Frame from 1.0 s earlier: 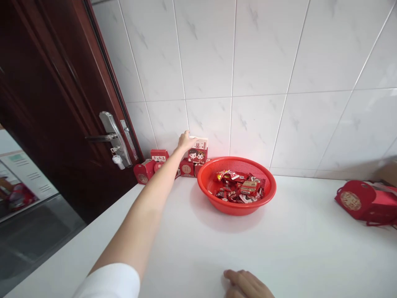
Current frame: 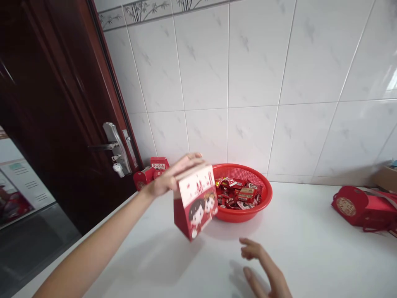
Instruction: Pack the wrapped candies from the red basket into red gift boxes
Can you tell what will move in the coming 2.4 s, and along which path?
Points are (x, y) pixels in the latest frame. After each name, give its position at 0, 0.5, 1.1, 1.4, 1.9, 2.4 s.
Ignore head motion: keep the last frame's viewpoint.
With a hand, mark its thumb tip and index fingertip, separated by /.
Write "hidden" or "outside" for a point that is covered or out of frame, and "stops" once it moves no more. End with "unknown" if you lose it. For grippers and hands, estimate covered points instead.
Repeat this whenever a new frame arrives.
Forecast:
red and white gift box with cartoon couple: (197, 201) (229, 242) (234, 232) (232, 237) (230, 243) (226, 255)
left hand: (188, 182)/(203, 159) (222, 219)/(235, 196) (227, 201)/(228, 200) (226, 205)/(229, 212) (232, 216)/(232, 217) (221, 235)/(232, 221)
right hand: (247, 268)/(242, 254) (244, 212)/(244, 199) (247, 201)/(248, 214) (245, 204)/(250, 220) (240, 239)/(231, 226) (246, 261)/(226, 236)

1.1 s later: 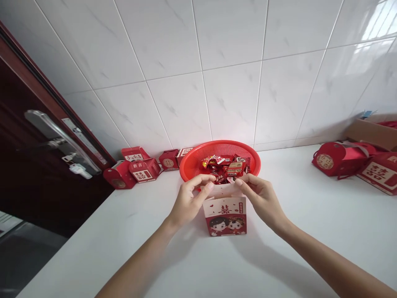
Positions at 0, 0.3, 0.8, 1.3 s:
red and white gift box with cartoon couple: (225, 213) (224, 218) (223, 225) (220, 237)
left hand: (214, 183)/(216, 181) (214, 187)/(219, 193) (221, 198)/(222, 198) (212, 220)/(222, 202)
right hand: (236, 179)/(238, 191) (234, 182)/(241, 197) (232, 221)/(221, 210) (241, 242)/(217, 222)

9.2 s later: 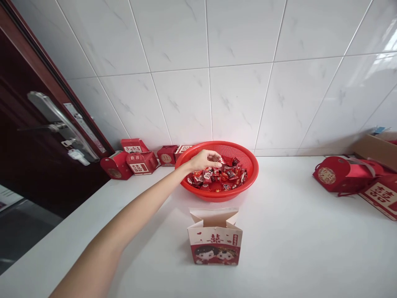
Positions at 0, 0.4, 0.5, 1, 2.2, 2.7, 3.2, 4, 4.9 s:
handful of red wrapped candies: hidden hidden hidden (218, 153) (227, 158) (227, 158) (228, 158) (224, 159) (224, 156)
left hand: (224, 168)/(221, 164) (212, 163)/(217, 162) (213, 160)/(218, 159) (212, 148)/(217, 150) (204, 182)/(214, 175) (201, 177)/(207, 182) (214, 186)/(214, 180) (217, 164)/(220, 155) (218, 160)/(217, 155)

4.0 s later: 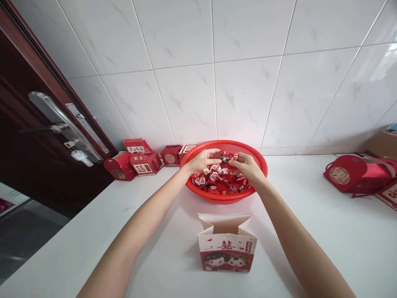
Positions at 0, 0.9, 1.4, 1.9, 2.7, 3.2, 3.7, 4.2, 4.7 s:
handful of red wrapped candies: (231, 159) (231, 156) (231, 156) (235, 155) (242, 153) (244, 153) (248, 150) (239, 152) (237, 150)
left hand: (224, 164)/(226, 154) (225, 160)/(223, 155) (228, 159)/(225, 162) (225, 155)/(224, 158) (202, 166)/(205, 168) (206, 165)/(205, 168) (219, 158)/(216, 158) (231, 155)/(228, 151) (222, 145)/(224, 140)
right hand: (227, 162)/(229, 160) (226, 160)/(228, 159) (227, 158)/(229, 159) (228, 156)/(229, 156) (235, 152)/(239, 153) (236, 152)/(240, 154) (242, 148)/(245, 150) (232, 152)/(232, 152) (236, 148)/(237, 149)

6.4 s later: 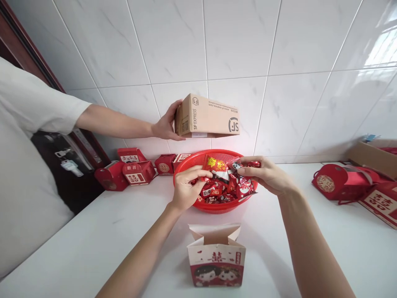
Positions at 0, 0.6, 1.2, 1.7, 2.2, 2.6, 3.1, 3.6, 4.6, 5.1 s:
handful of red wrapped candies: (244, 173) (243, 165) (232, 172) (231, 170) (235, 168) (236, 167) (233, 166) (224, 165) (222, 212) (226, 204)
red and yellow candy packet: (216, 167) (204, 156) (211, 164) (204, 163) (191, 171) (197, 168) stops
red candy packet with white print: hidden hidden hidden hidden hidden hidden hidden hidden (223, 233) (227, 222)
left hand: (205, 176)/(212, 178) (202, 163)/(196, 154) (211, 173)/(207, 159) (199, 165)/(199, 156) (193, 172)/(199, 169) (206, 199)/(206, 197) (217, 174)/(216, 162) (211, 170)/(214, 162) (205, 234)/(205, 246) unknown
right hand: (237, 171)/(234, 168) (237, 160)/(236, 158) (223, 170)/(222, 166) (224, 169)/(224, 166) (227, 165)/(229, 164) (228, 165)/(230, 164) (229, 166)/(232, 163) (224, 163)/(227, 161) (222, 219)/(221, 206) (220, 204)/(223, 201)

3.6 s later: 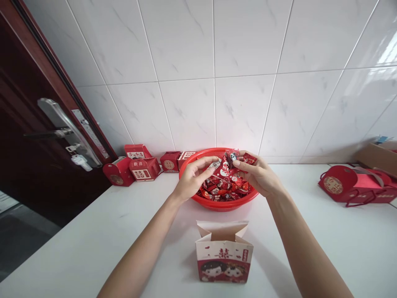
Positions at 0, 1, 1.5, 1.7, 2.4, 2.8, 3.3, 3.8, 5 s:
red and white gift box with cartoon couple: (224, 255) (225, 255) (221, 252) (220, 250) (223, 256) (224, 254) (223, 254) (224, 248) (238, 256)
handful of red wrapped candies: (231, 163) (231, 209) (233, 202) (221, 209) (222, 232) (229, 234) (229, 234) (229, 224) (230, 267)
red candy packet with white print: hidden (233, 229) (236, 219) (225, 224) (230, 260) (233, 286) outside outside outside
left hand: (218, 167)/(221, 160) (212, 230)/(212, 241) unknown
right hand: (232, 160)/(234, 159) (233, 215)/(231, 203) (229, 201)/(231, 199) (226, 212)/(222, 216) (230, 235)/(217, 244) (233, 234)/(220, 246) (233, 236)/(226, 245) (241, 217)/(233, 225) outside

